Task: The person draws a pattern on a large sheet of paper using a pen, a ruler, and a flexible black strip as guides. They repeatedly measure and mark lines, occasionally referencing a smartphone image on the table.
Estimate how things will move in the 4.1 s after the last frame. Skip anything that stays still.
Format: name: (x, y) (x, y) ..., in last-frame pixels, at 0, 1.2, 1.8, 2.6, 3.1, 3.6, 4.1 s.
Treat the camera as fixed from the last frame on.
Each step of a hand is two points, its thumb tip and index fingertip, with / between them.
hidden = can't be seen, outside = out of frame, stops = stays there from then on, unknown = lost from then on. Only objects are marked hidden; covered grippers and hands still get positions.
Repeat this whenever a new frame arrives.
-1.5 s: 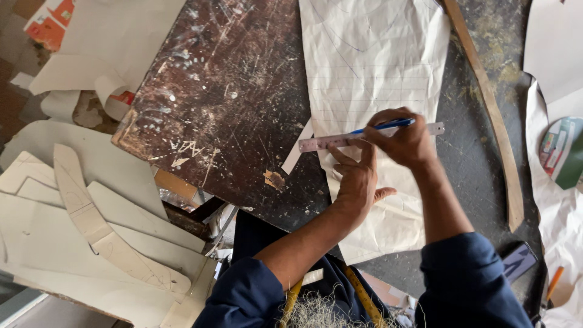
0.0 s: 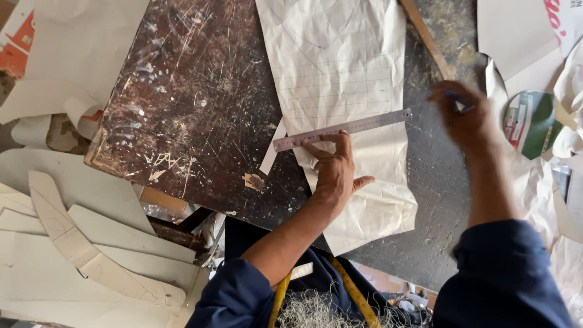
large white paper sleeve pattern: (337, 96) (345, 109) (335, 112) (322, 114) stops
metal ruler: (343, 129) (393, 120) (428, 186) (440, 191) (441, 197) stops
blue pen: (458, 103) (422, 155) (433, 222) (444, 229) (449, 282) (390, 263) (380, 215)
yellow tape measure: (281, 292) (281, 292) (281, 292) (281, 292) outside (308, 303) (342, 249)
left hand: (370, 180)/(336, 132) (328, 235)/(334, 219) (291, 244)/(288, 243) (307, 289)/(306, 284) outside (351, 225)/(326, 224) (370, 189)/(366, 181)
right hand: (430, 101)/(424, 95) (404, 160)/(410, 147) (419, 224)/(425, 216) (423, 231)/(438, 218) (437, 267)/(440, 265) (379, 288)/(377, 249) (370, 212)/(372, 213)

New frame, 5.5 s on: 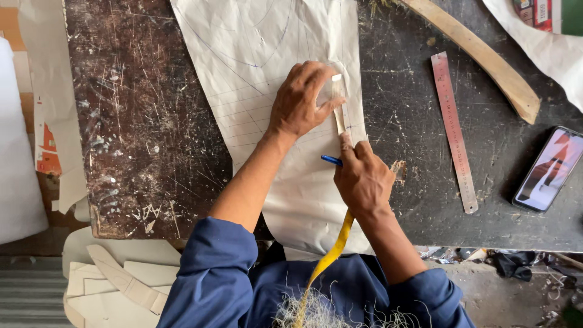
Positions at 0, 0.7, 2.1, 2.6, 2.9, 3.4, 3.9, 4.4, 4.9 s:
blue pen: (337, 161) (339, 171) (343, 179) (328, 180) (338, 177) (341, 176) (344, 174) (395, 137) (379, 42)
yellow tape measure: (346, 228) (352, 232) (354, 232) (345, 234) (352, 235) (354, 234) (353, 231) (369, 205) (371, 194)
left hand: (344, 101)/(331, 68) (341, 119)/(337, 80) (345, 118)/(337, 74) (332, 113)/(326, 69) (342, 118)/(326, 72) (345, 120)/(332, 71) (345, 119)/(334, 68) (346, 115)/(337, 67) (344, 114)/(332, 68)
right hand: (344, 155)/(342, 135) (339, 171)/(343, 138) (349, 173)/(346, 150) (341, 168)/(337, 145) (347, 167)/(344, 150) (353, 170)/(348, 142) (347, 170)/(347, 142) (378, 123)/(369, 129) (358, 48)/(353, 45)

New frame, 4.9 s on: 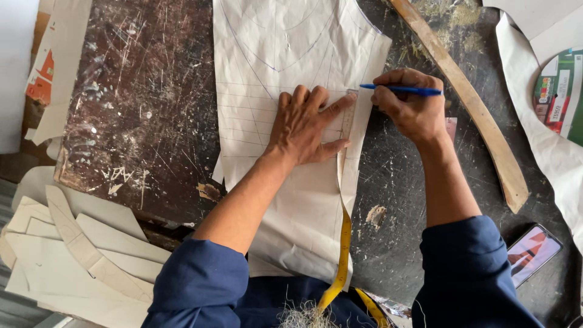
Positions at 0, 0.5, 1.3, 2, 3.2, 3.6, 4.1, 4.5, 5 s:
large white paper sleeve pattern: (293, 105) (293, 105) (293, 105) (306, 116) (296, 113) stops
blue pen: (402, 89) (394, 85) (374, 168) (336, 180) (268, 189) (281, 84) (272, 87) (276, 84) (419, 195)
yellow tape measure: (346, 232) (348, 230) (346, 237) (252, 247) (242, 243) (238, 240) (237, 239) (237, 241) (233, 245)
left hand: (347, 144)/(350, 97) (344, 145)/(350, 97) (349, 147)/(354, 97) (248, 170)/(240, 98) (245, 170)/(236, 96) (242, 166)/(237, 98) (244, 168)/(239, 98) (243, 168)/(237, 97) (238, 157)/(241, 97)
right hand: (380, 88)/(377, 83) (370, 88)/(370, 83) (367, 159)/(363, 148) (299, 190)/(331, 164) (255, 176)/(253, 163) (261, 80)/(264, 86) (252, 83)/(256, 86) (255, 80)/(258, 85) (398, 191)/(413, 175)

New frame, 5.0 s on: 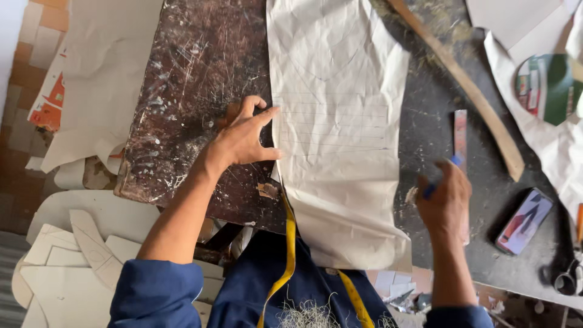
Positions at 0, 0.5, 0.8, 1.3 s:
large white paper sleeve pattern: (337, 120) (335, 135) (338, 149) (342, 144)
metal ruler: (461, 173) (464, 158) (401, 146) (341, 137)
blue pen: (441, 177) (473, 189) (431, 159) (407, 140)
yellow tape measure: (291, 239) (317, 287) stops
left hand: (281, 161)/(280, 107) (360, 217)/(360, 177) (350, 234)/(352, 195) (307, 160)/(293, 131)
right hand: (422, 176)/(434, 161) (464, 193)/(474, 184) (434, 164)/(427, 151) (388, 143)/(396, 138)

